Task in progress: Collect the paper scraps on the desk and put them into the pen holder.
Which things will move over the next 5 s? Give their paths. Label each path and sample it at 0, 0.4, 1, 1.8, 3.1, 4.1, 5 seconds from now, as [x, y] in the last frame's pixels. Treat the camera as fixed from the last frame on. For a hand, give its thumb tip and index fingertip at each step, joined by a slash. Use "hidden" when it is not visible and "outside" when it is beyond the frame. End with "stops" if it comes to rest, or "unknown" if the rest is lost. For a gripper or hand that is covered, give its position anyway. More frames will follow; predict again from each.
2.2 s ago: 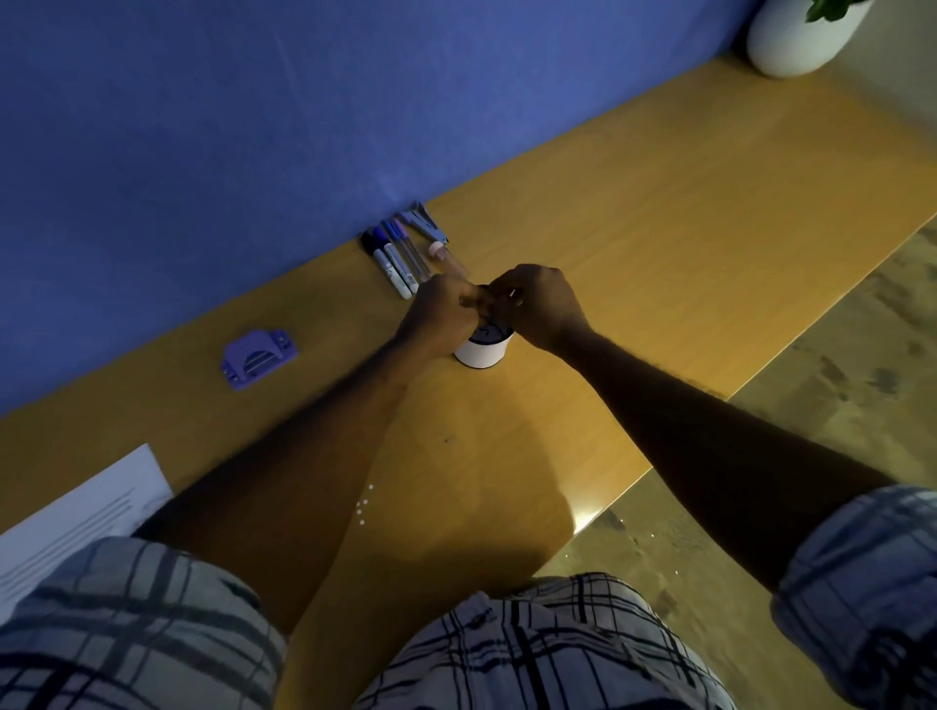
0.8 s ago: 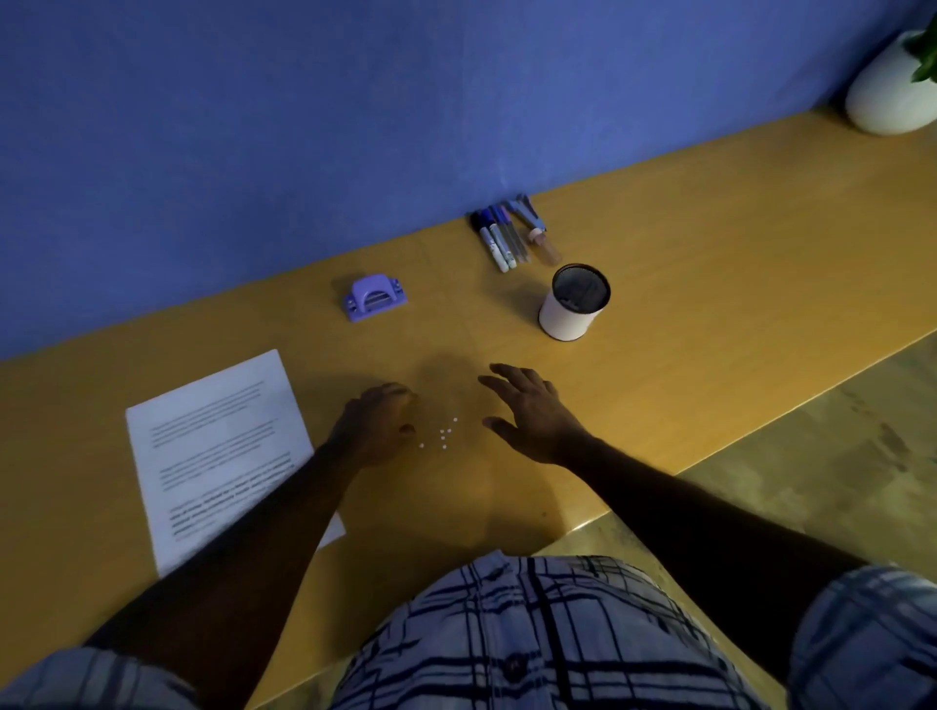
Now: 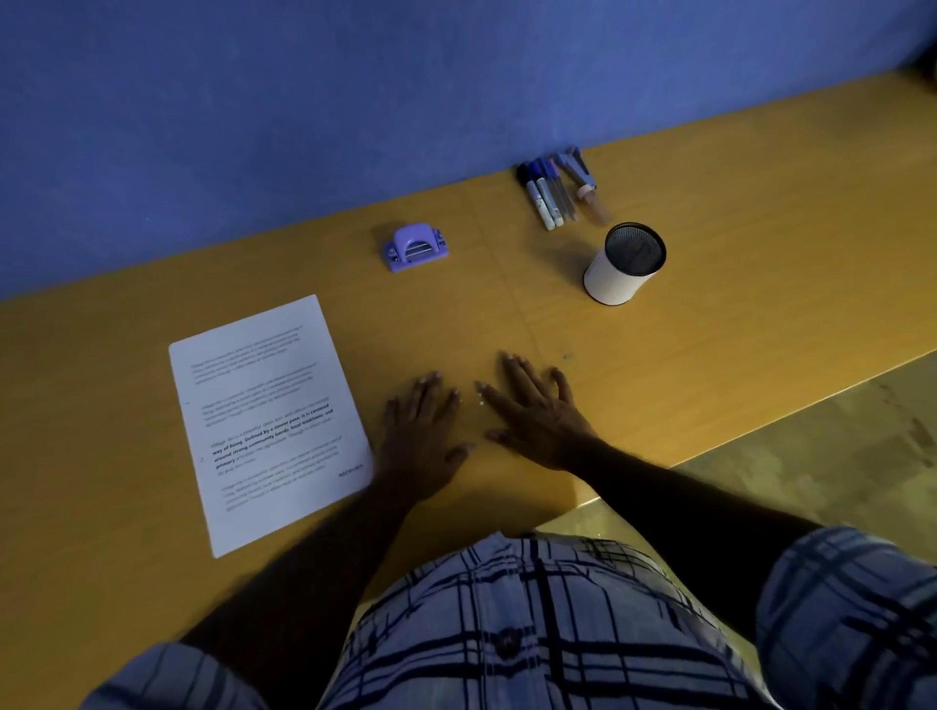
small white paper scraps: [477, 400] [476, 396] [472, 396] [513, 356] [636, 237] hidden hidden
left hand: [469, 444]/[453, 388] [471, 444]/[453, 383] [471, 440]/[459, 388] [494, 352]/[509, 360] [631, 235]/[634, 225] [498, 336]/[506, 324] [481, 396]/[474, 391]
right hand: [487, 431]/[482, 378] [481, 429]/[484, 372] [478, 435]/[483, 383] [538, 366]/[519, 354] [663, 232]/[653, 227] [553, 360]/[543, 345] [494, 384]/[487, 379]

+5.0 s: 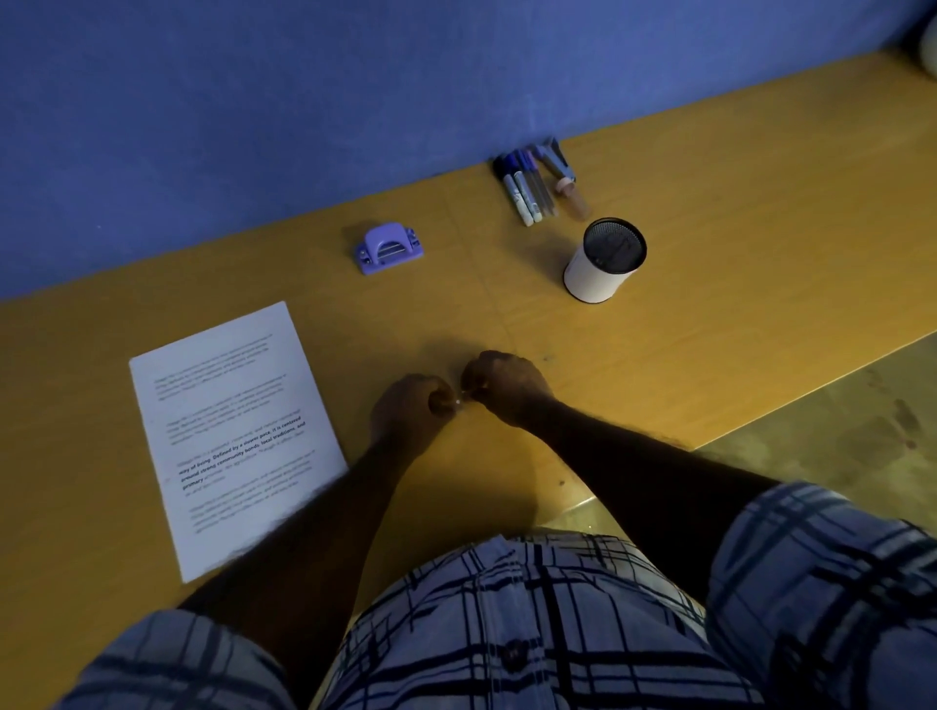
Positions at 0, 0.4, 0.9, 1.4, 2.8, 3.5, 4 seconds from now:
small white paper scraps: [458, 401] [462, 391] [490, 374] [576, 269] [633, 242] hidden hidden
left hand: [459, 403]/[452, 397] [461, 393]/[455, 394] [445, 388]/[441, 388] [493, 326]/[493, 328] [566, 264]/[567, 254] [468, 351]/[471, 346] [402, 392]/[405, 383]
right hand: [473, 390]/[466, 384] [472, 388]/[460, 387] [490, 375]/[489, 382] [575, 280]/[569, 288] [642, 245]/[634, 231] [535, 344]/[531, 336] [458, 406]/[462, 393]

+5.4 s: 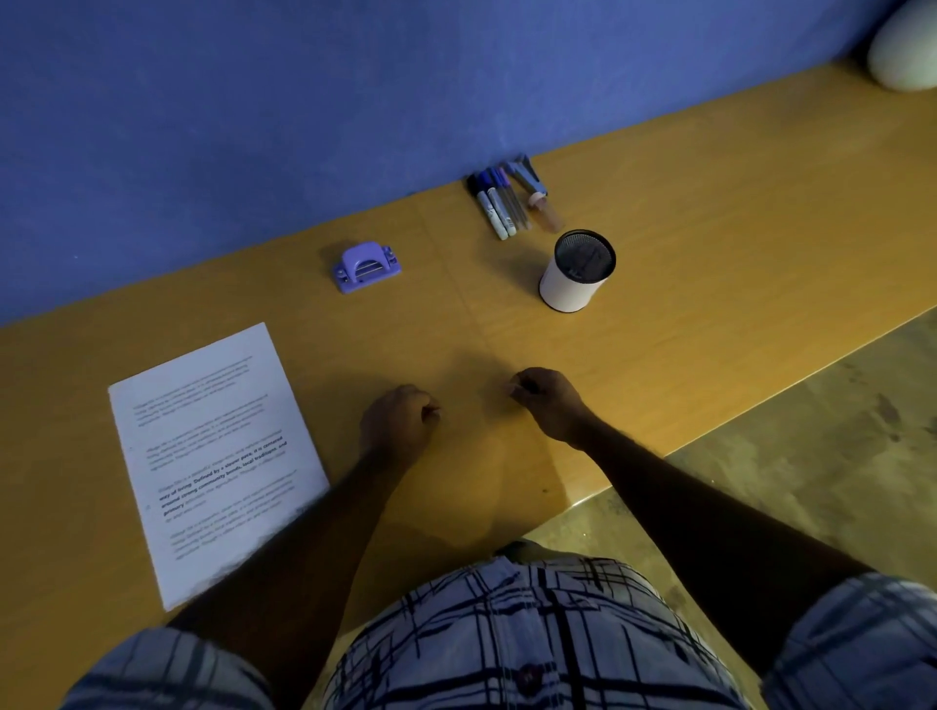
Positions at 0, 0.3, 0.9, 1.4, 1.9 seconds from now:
tiny white paper scrap: [515, 386] [520, 384] [543, 344] [597, 251] [604, 239]
tiny white paper scrap: [433, 411] [438, 408] [462, 340] [578, 243] [580, 237]
left hand: [438, 407]/[436, 403] [439, 404]/[435, 407] [463, 340]/[454, 347] [578, 239]/[561, 250] [576, 236]/[579, 235]
right hand: [508, 385]/[508, 397] [514, 383]/[513, 396] [540, 341]/[551, 357] [600, 249]/[606, 262] [614, 248]/[600, 242]

